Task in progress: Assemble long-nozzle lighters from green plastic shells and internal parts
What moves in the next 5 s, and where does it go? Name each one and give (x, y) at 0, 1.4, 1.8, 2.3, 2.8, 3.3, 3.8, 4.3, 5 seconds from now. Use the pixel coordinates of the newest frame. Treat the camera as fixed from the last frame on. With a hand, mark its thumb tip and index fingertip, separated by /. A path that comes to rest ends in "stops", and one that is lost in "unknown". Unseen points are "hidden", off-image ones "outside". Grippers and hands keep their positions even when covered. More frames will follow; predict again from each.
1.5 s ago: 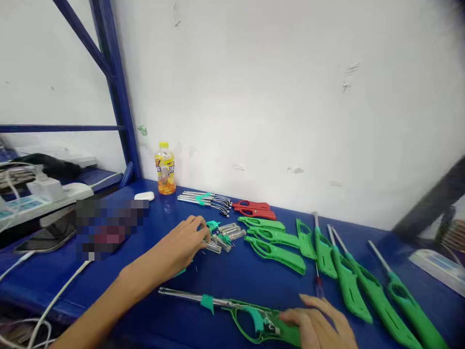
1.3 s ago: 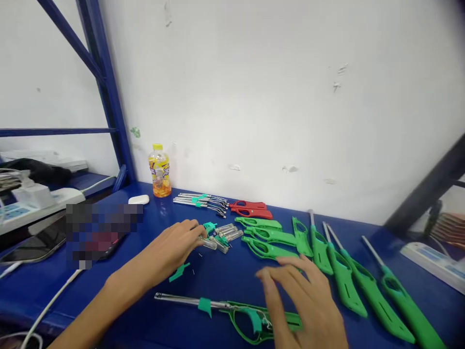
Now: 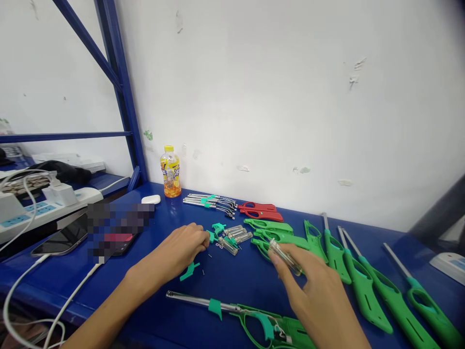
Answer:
clear plastic fuel tank: (286, 258) (283, 262) (281, 262) (277, 263) (278, 263) (278, 263) (277, 263) (276, 262) (273, 265)
small metal valve lever: hidden hidden hidden hidden (228, 283) (228, 283) (228, 279) (228, 274) (237, 262)
left hand: (200, 246)/(203, 254) (201, 236)/(208, 244) (204, 248)/(205, 248) (209, 257)/(208, 250) (206, 248)/(204, 257) (226, 287)/(236, 287) (229, 282)/(238, 282) (225, 265)/(232, 274) (234, 259)/(244, 262)
right hand: (275, 254)/(271, 251) (270, 259)/(268, 253) (266, 260)/(264, 254) (267, 260)/(264, 255) (266, 260)/(263, 254) (266, 260)/(263, 254) (265, 262)/(262, 255) (265, 259)/(262, 253) (261, 265)/(256, 256)

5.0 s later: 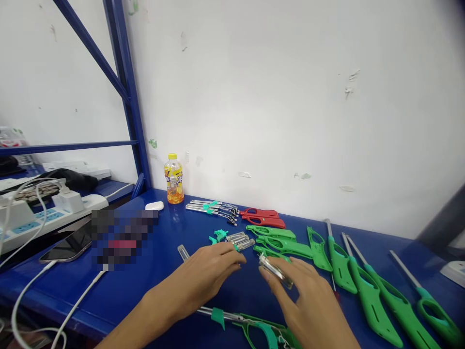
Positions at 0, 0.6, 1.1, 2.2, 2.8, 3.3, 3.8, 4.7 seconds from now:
clear plastic fuel tank: (276, 271) (269, 276) (267, 278) (255, 281) (253, 276) (245, 267) (255, 265) (262, 272)
small metal valve lever: (240, 269) (251, 255) (254, 261) hidden hidden hidden hidden hidden
left hand: (238, 266)/(247, 269) (244, 257)/(253, 261) (251, 259)/(254, 265) (230, 248)/(242, 264) (230, 250)/(244, 260) (223, 252)/(240, 260) (237, 248)/(248, 253) (240, 247)/(246, 255)
right hand: (264, 272)/(259, 263) (260, 275)/(253, 270) (258, 276)/(251, 273) (247, 283)/(242, 266) (250, 276)/(241, 265) (246, 274)/(238, 266) (259, 266)/(248, 255) (258, 271)/(250, 256)

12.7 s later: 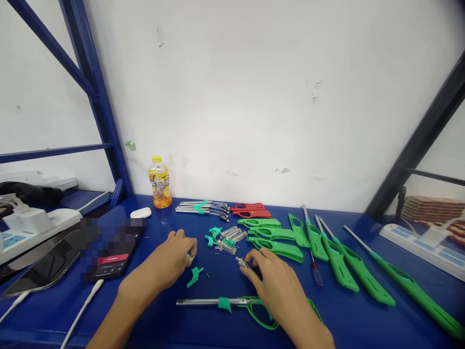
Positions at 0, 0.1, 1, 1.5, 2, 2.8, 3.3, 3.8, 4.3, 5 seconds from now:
clear plastic fuel tank: (246, 268) (249, 270) (248, 265) (253, 263) (264, 264) (289, 283) stops
clear plastic fuel tank: (189, 259) (191, 255) (237, 268) stops
left hand: (183, 259)/(193, 259) (186, 255)/(194, 258) (219, 244)/(222, 251) (226, 257)/(233, 259) (248, 255)/(255, 262) (266, 294)/(271, 303) (265, 291)/(267, 299) (264, 283)/(272, 295) (263, 283)/(271, 293) (260, 281)/(269, 289)
right hand: (247, 266)/(246, 266) (252, 259)/(248, 259) (247, 266)/(244, 257) (255, 263)/(254, 265) (260, 267)/(252, 265) (285, 298)/(295, 302) (280, 286)/(295, 301) (286, 278)/(290, 300) (284, 278)/(286, 298) (282, 282)/(280, 292)

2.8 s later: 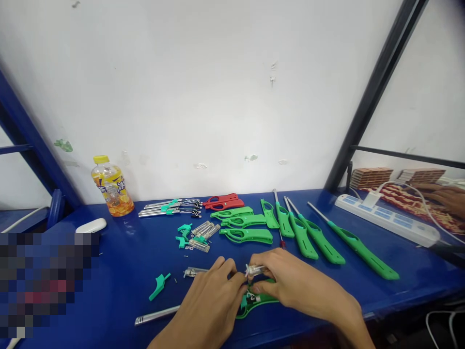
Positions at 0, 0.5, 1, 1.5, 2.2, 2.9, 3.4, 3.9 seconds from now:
left hand: (238, 285)/(243, 292) (237, 282)/(240, 290) (235, 276)/(243, 285) (234, 275)/(243, 283) (231, 274)/(241, 280) (232, 277)/(242, 283) stops
right hand: (255, 285)/(263, 287) (249, 276)/(262, 287) (254, 266)/(259, 287) (251, 267)/(255, 285) (250, 271)/(250, 280) (250, 272)/(251, 281) (249, 272)/(253, 283) (249, 271)/(255, 284)

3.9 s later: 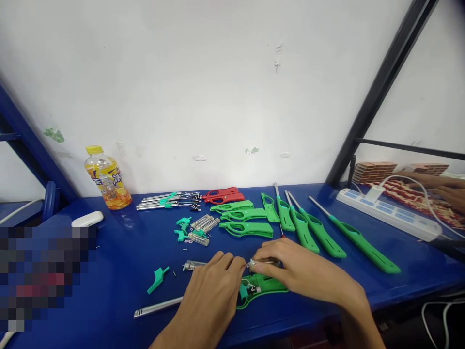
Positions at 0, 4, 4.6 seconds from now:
left hand: (232, 271)/(241, 278) (235, 278)/(240, 276) (229, 297)/(232, 268)
right hand: (249, 265)/(255, 278) (256, 281)/(246, 273) (255, 272)/(252, 273)

